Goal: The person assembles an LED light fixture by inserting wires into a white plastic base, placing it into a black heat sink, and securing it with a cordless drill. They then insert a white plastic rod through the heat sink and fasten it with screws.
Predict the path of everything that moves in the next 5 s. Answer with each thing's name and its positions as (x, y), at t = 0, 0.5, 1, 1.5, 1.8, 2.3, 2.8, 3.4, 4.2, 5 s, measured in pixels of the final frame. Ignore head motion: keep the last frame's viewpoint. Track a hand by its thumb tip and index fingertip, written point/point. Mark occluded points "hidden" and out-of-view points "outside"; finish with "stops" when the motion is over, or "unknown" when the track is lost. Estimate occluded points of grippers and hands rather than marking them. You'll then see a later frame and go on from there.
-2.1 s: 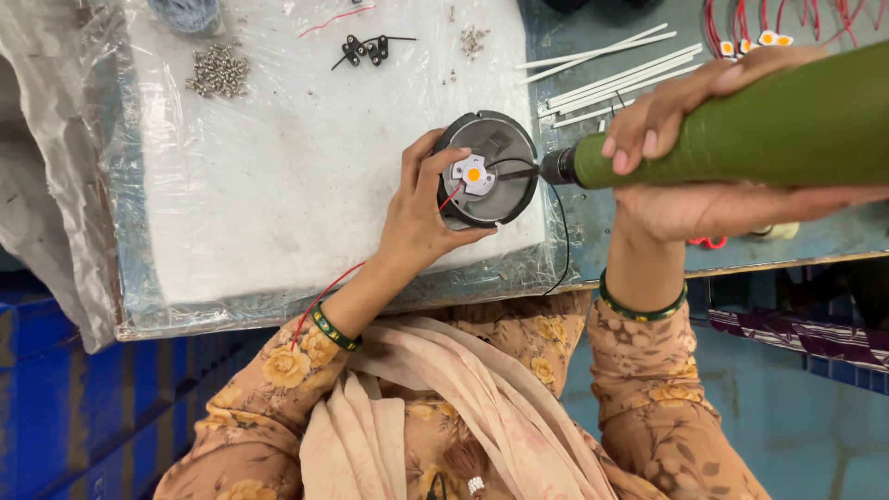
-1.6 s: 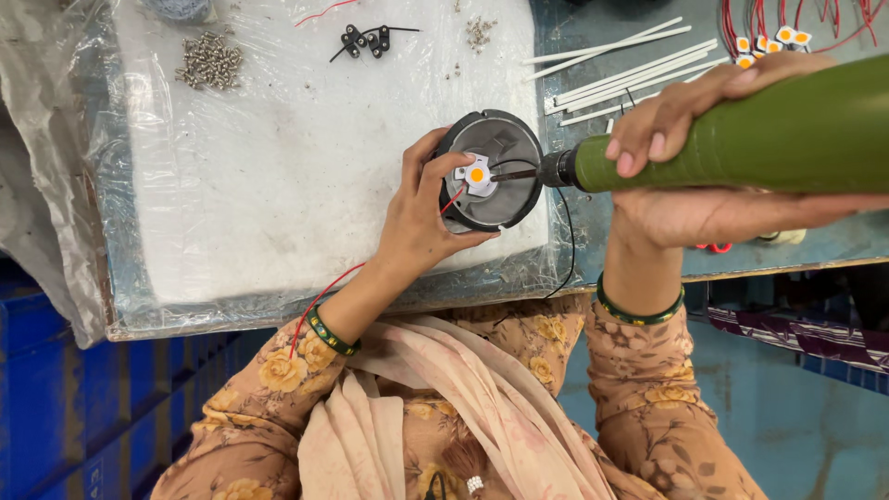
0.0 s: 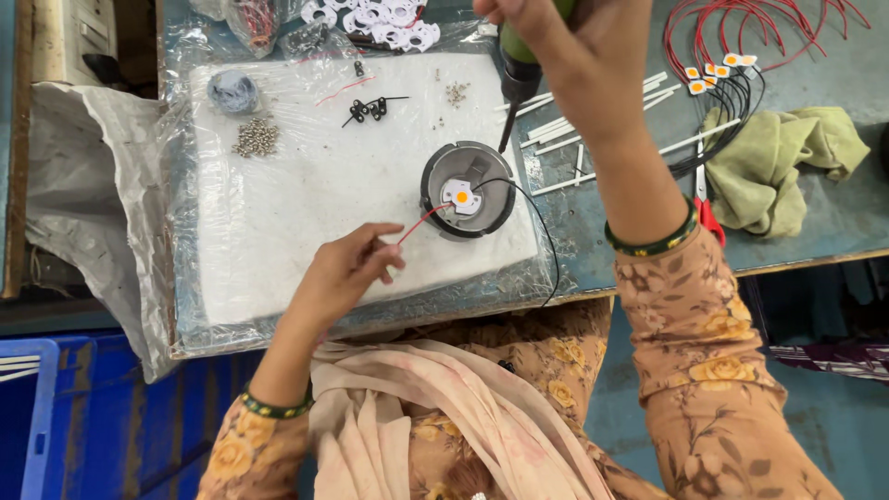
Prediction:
red and black LED lead wires: (408, 233) (413, 260) (532, 245) (506, 189) (492, 190) (490, 218) (528, 196) (537, 180) (501, 226) (485, 219)
left hand: (392, 253)/(399, 230) (398, 279)/(417, 242) (522, 232)/(524, 188) (453, 192)/(456, 179) (459, 198)/(456, 185) (468, 216)/(471, 206) (514, 192)/(515, 185) (509, 182)/(519, 179) (486, 229)/(488, 224) (488, 257)/(445, 166)
right hand: outside (552, 196)/(522, 190) (517, 202)/(499, 184) (562, 181)/(553, 179) (526, 223)/(522, 173) (501, 227)/(506, 221) (539, 198)/(535, 192) (553, 181)/(557, 179) (511, 232)/(513, 217) (493, 227)/(496, 221)

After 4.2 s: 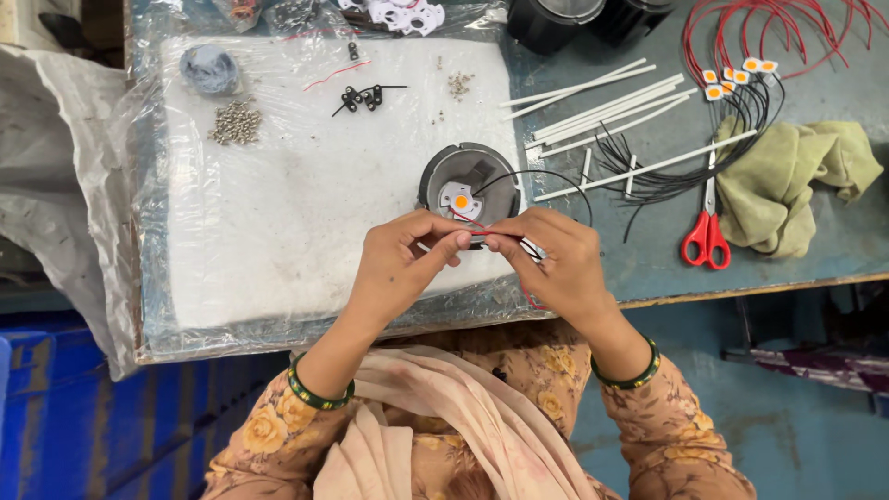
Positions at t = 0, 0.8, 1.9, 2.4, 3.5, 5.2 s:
black finned heat sink with LED: (469, 192) (453, 191) (485, 201) (491, 203) (514, 238) (483, 301)
red and black LED lead wires: (479, 233) (463, 224) (450, 232) (455, 235) (455, 261) hidden
left hand: (462, 235)/(466, 229) (465, 264)/(421, 161) (467, 266)/(431, 185) (466, 268)/(435, 190) (443, 264)/(447, 253) unknown
right hand: (490, 240)/(493, 224) (472, 232)/(476, 225) (455, 245)/(464, 238) (469, 259)/(473, 251) (519, 281)/(506, 255) (497, 215)/(445, 230)

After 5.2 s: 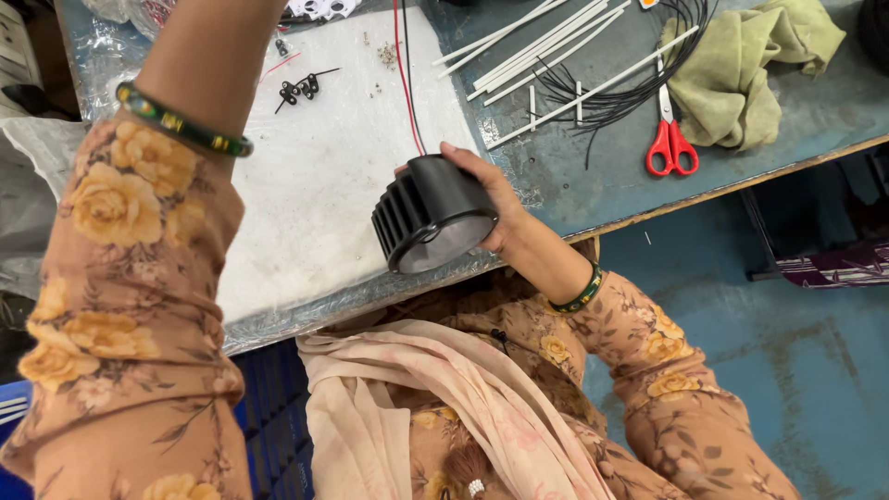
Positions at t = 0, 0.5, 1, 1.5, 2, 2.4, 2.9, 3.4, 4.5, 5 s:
black finned heat sink with LED: (435, 214) (426, 234) (458, 174) (443, 156) (446, 153) (433, 160) (409, 165) (395, 166) (377, 190) (374, 189)
red and black LED lead wires: hidden hidden (412, 105) (373, 77) (381, 81) (416, 93) (438, 51) (429, 66) (442, 181) (465, 182)
right hand: (446, 144)/(403, 173) (416, 214)/(407, 191) (500, 120)/(456, 122) (496, 114)/(446, 122) (505, 112)/(453, 118) (488, 118)/(455, 117) (476, 120)/(440, 127) (460, 128)/(426, 142) (458, 156)/(461, 155) (461, 125)/(453, 140)

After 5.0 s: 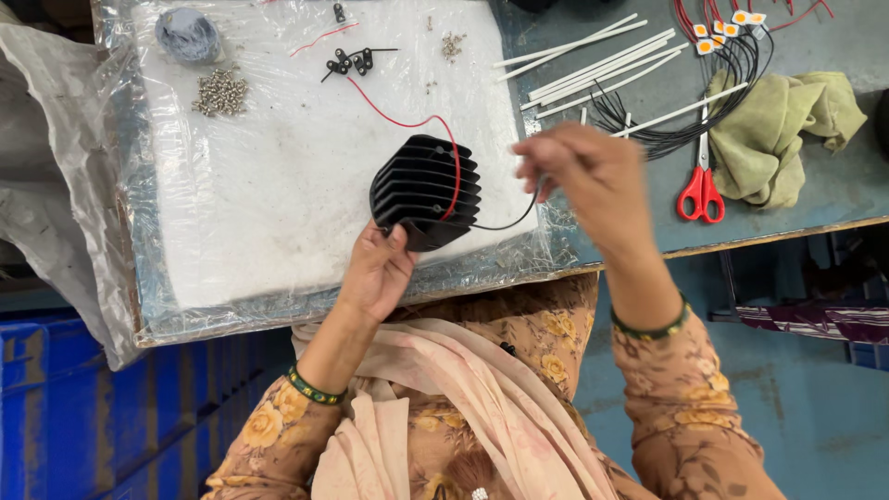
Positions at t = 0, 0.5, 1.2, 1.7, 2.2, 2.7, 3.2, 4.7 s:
black finned heat sink with LED: (425, 193) (425, 198) (420, 172) (516, 204) stops
white plastic sleeve rod: (571, 43) (571, 43) (571, 43) (571, 43) (571, 43) (574, 30) (412, 62) (384, 61)
red and black LED lead wires: (528, 206) (471, 151) (553, 171) (607, 172) (630, 252) (600, 254) (580, 207) (578, 219)
left hand: (402, 230)/(400, 210) (396, 224)/(399, 201) (418, 200)/(410, 173) (385, 201)/(375, 164) (523, 58)/(518, 40) (505, 72)/(502, 62) (507, 136)/(504, 136) (555, 187)/(534, 175)
right hand: (540, 149)/(521, 160) (516, 158)/(474, 131) (606, 150)/(558, 156) (682, 134)/(635, 148) (714, 272)/(687, 252) (705, 262)/(675, 264) (599, 219)/(613, 208) (567, 219)/(587, 205)

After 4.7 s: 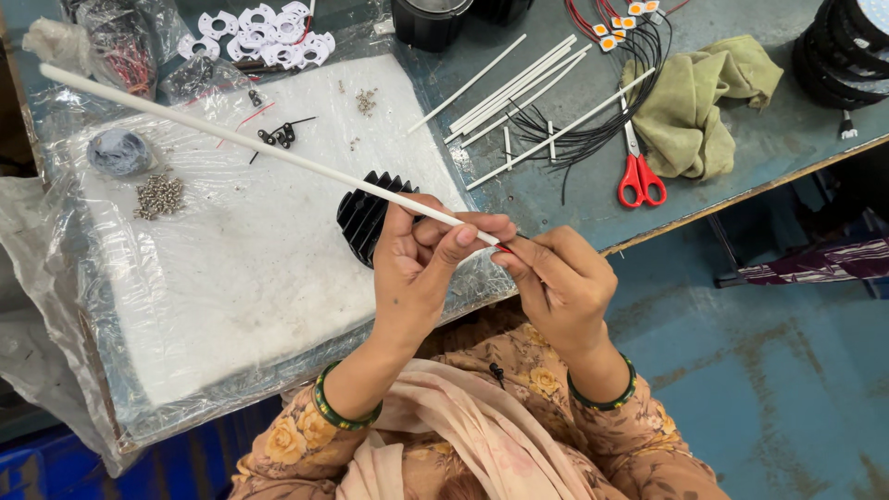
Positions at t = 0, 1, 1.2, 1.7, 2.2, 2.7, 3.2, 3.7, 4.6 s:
white plastic sleeve rod: (271, 153) (500, 70) (494, 46) (520, 62) (447, 64) (537, 98) (469, 153) (436, 169) hidden
red and black LED lead wires: (506, 250) (497, 222) (466, 217) (427, 232) (460, 183) (497, 129) (539, 68) (459, 99) (572, 118)
left hand: (467, 229)/(448, 220) (513, 174)/(500, 149) (510, 165)/(477, 138) (459, 178)/(462, 160) (458, 184)/(457, 168) (445, 222)/(443, 211) (394, 222)/(393, 193) (421, 144)/(422, 94) (512, 124)/(483, 108)
right hand: (496, 252)/(510, 236) (498, 230)/(511, 175) (454, 243)/(443, 220) (436, 193)/(432, 185) (427, 228)/(429, 220) (467, 205)/(470, 156) (435, 214)/(434, 201) (425, 214)/(428, 202) (463, 220)/(461, 192)

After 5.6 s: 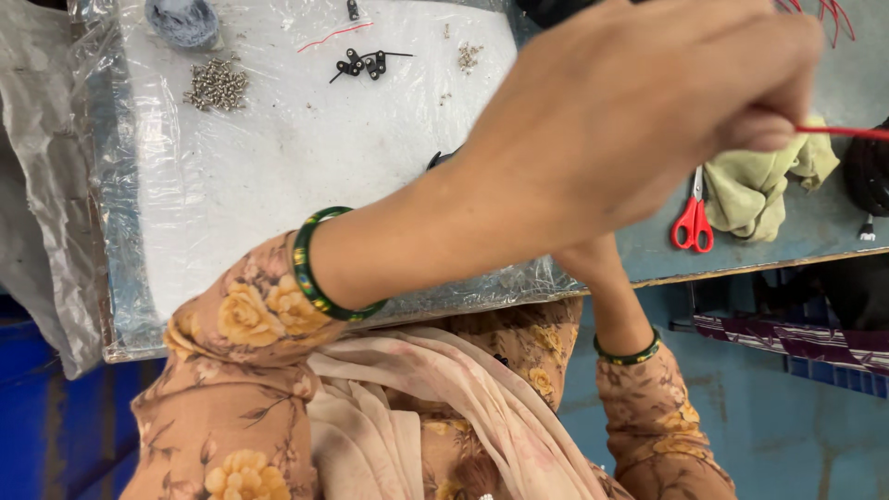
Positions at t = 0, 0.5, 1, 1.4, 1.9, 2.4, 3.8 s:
black finned heat sink with LED: (444, 164) (444, 164) (444, 164) (444, 164) (457, 193) (642, 237) (587, 237)
white plastic sleeve rod: hidden (608, 150) (442, 91) (433, 121) (443, 123) (621, 106) hidden
red and black LED lead wires: (833, 131) (542, 39) outside outside outside (572, 16) hidden
left hand: (805, 129)/(755, 101) (642, 70)/(667, 56) outside outside outside (471, 74)/(489, 59) (611, 252)/(614, 241)
right hand: (529, 222)/(537, 193) (522, 228)/(546, 188) (498, 250)/(490, 197) (510, 247)/(483, 198) (482, 243)/(465, 196) (743, 306)/(700, 216) (651, 277)/(599, 231)

